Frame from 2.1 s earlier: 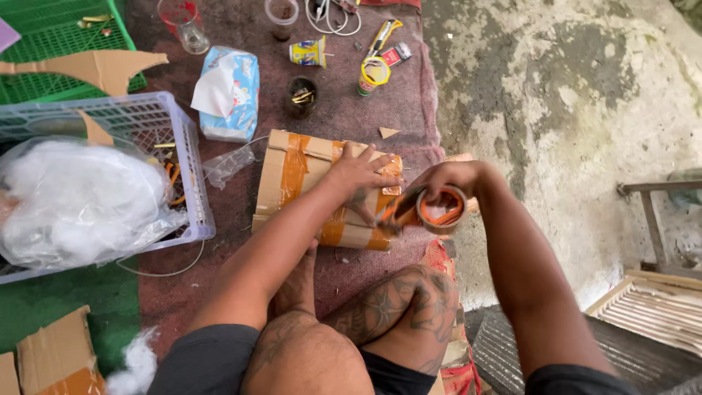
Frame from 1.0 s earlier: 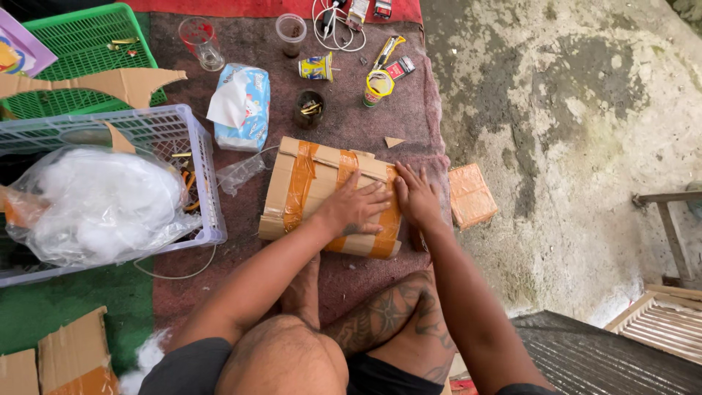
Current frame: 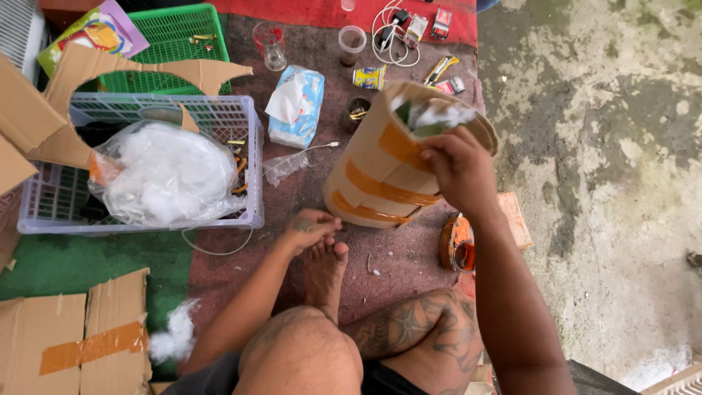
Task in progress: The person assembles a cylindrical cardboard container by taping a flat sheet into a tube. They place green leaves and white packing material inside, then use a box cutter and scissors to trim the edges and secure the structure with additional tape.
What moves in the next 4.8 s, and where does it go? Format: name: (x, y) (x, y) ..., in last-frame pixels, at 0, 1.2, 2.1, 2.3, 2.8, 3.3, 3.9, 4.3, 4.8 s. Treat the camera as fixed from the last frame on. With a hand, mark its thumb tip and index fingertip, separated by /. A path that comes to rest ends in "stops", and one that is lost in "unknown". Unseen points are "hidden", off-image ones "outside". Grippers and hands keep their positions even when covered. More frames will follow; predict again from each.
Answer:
taped cardboard tube with plants: (397, 159) (399, 190) (389, 181) (383, 166) (369, 151) (404, 162) (355, 190) (346, 212) (343, 208)
left hand: (340, 217)/(339, 220) (359, 217)/(355, 215) (358, 201)/(355, 190) (350, 150)/(348, 151) (322, 124)/(288, 92) (388, 202)/(359, 131) (388, 214)/(392, 151) (381, 210)/(371, 131) (306, 150)/(303, 145)
right hand: (426, 155)/(426, 146) (462, 191)/(468, 165) (427, 234)/(459, 238) (404, 222)/(436, 209) (377, 199)/(419, 168) (387, 211)/(411, 192) (338, 225)/(318, 228) (377, 207)/(373, 207) (377, 165)/(381, 166)

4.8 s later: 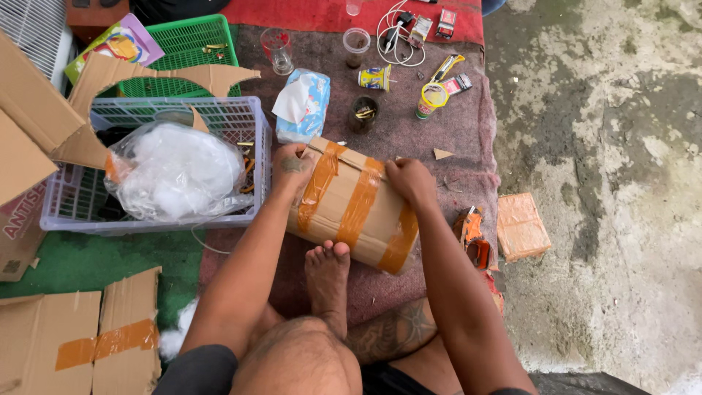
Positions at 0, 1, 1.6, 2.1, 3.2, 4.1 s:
taped cardboard tube with plants: (353, 205) (389, 204) (398, 209) (393, 217) (393, 222) (398, 222)
orange tape dispenser: (474, 238) (474, 238) (474, 238) (474, 238) (474, 238) (489, 231)
left hand: (316, 148)/(313, 143) (408, 245)/(405, 233) (407, 254)/(412, 241) (389, 236)/(438, 220) (398, 224)/(441, 189) (387, 225)/(392, 200)
right hand: (387, 162)/(392, 164) (422, 250)/(450, 237) (425, 250)/(444, 240) (425, 249)/(434, 231) (428, 239)/(439, 225) (481, 260)/(490, 252)

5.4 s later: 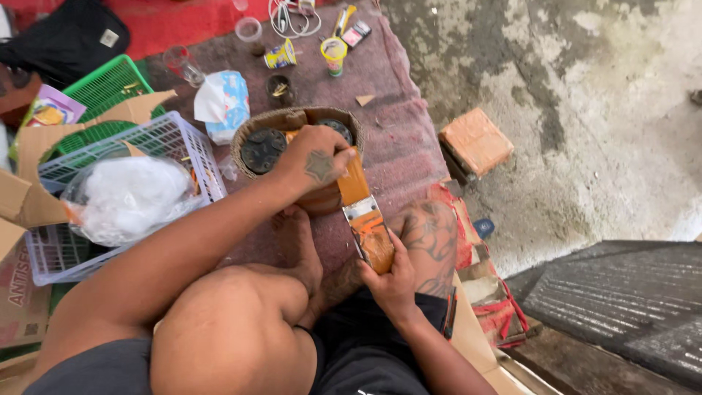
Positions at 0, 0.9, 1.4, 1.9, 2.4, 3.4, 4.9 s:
taped cardboard tube with plants: (296, 156) (298, 152) (299, 154) (297, 152) (296, 144) (320, 197) (296, 196)
orange tape dispenser: (371, 235) (358, 236) (353, 229) (350, 222) (349, 211) (314, 145) (373, 220)
left hand: (352, 155)/(347, 155) (347, 168)/(336, 154) (345, 181)/(339, 176) (342, 180)/(339, 176) (351, 169)/(340, 162) (311, 102)/(291, 115) (287, 114)/(275, 115)
right hand: (361, 262)/(391, 231) (348, 262)/(378, 230) (344, 254)/(372, 224) (336, 242)/(365, 211) (334, 229)/(362, 201) (311, 148)/(316, 119) (375, 232)/(372, 199)

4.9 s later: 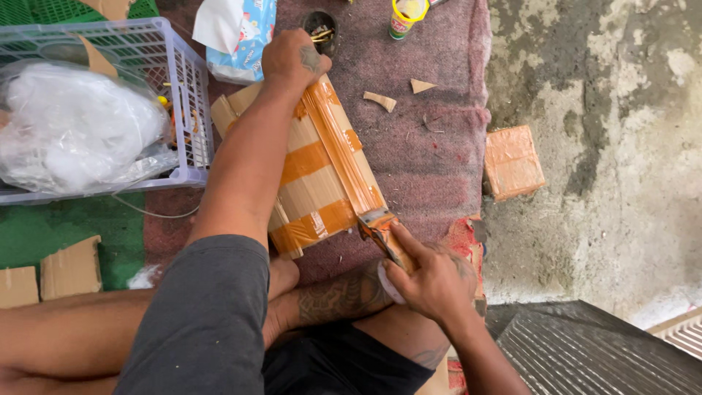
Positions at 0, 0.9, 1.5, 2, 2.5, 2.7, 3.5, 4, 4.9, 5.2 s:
taped cardboard tube with plants: (302, 167) (285, 150) (285, 150) (283, 142) (317, 213) (323, 249) (343, 218) (333, 205) (348, 192) (333, 235)
orange tape dispenser: (388, 247) (377, 238) (382, 238) (420, 175) (421, 203) (422, 224) stops
left hand: (323, 61)/(308, 56) (327, 233)/(363, 193) (316, 235)/(364, 210) (326, 219)/(354, 195) (301, 159)/(335, 148) (294, 176)/(323, 160) (388, 143)/(385, 133) (310, 166)/(298, 121) (333, 115)/(330, 101) (311, 162)/(295, 117)
right hand: (388, 266)/(398, 222) (375, 256)/(385, 215) (379, 240)/(378, 216) (413, 203)/(427, 166) (394, 162)/(409, 120) (397, 182)/(405, 139) (405, 140)/(416, 136) (400, 112)/(403, 110) (428, 180)/(468, 138) (417, 219)/(429, 179)

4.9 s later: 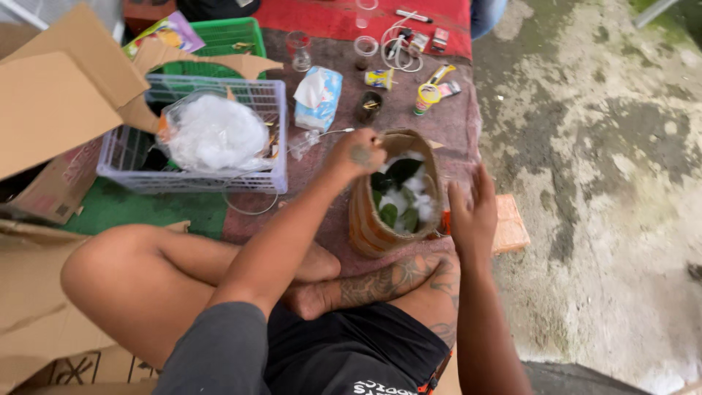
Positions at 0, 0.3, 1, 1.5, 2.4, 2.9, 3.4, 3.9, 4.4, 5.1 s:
taped cardboard tube with plants: (395, 194) (396, 202) (396, 212) (396, 223) (397, 213) stops
orange-handled scissors: hidden hidden hidden hidden (203, 83) (377, 300) (378, 347) (365, 354) (335, 343) (347, 343)
left hand: (382, 152)/(378, 145) (368, 176)/(363, 146) (292, 121)/(292, 120) (264, 156)/(255, 148) (218, 98)/(209, 83) (387, 318)/(381, 262) (371, 371)/(393, 314) (355, 369)/(367, 313) (330, 362)/(343, 304) (341, 360)/(353, 303)
right hand: (451, 186)/(475, 162) (439, 224)/(447, 197) (476, 210)/(468, 209) (446, 247)/(452, 235) (467, 237)/(464, 234) (387, 316)/(383, 291) (402, 329)/(389, 311) (435, 318)/(434, 320) (487, 325)/(485, 326) (495, 319)/(492, 319)

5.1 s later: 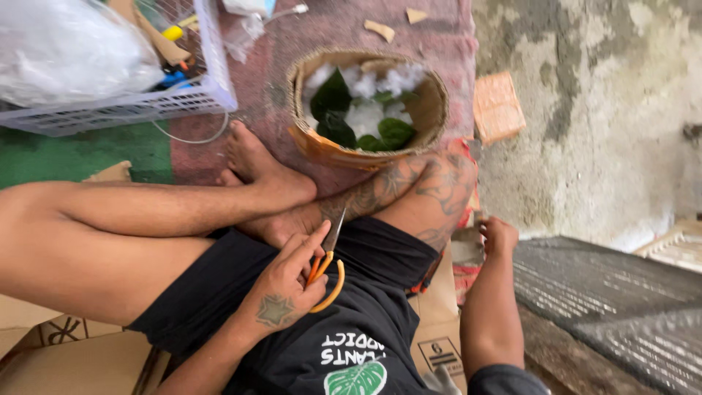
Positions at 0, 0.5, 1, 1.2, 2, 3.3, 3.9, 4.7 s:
taped cardboard tube with plants: (366, 110) (366, 110) (370, 108) (368, 82) (363, 59) (364, 55) (360, 68) (351, 98)
orange-handled scissors: (327, 266) (347, 245) (374, 240) (367, 229) (371, 47) (342, 140) (356, 217) (444, 196)
left hand: (323, 282)/(328, 223) (345, 269)/(340, 226) (341, 148)/(343, 130) (351, 96)/(348, 85) (350, 0)/(354, 4) (344, 2)/(351, 9) (341, 82)/(343, 58) (344, 32)/(348, 10)
right hand: (486, 209)/(484, 209) (401, 249)/(389, 224) (370, 251)/(370, 239) (363, 228)/(363, 226) (352, 43)/(359, 40) (333, 136)/(338, 133) (350, 237)/(346, 221) (432, 195)/(433, 196)

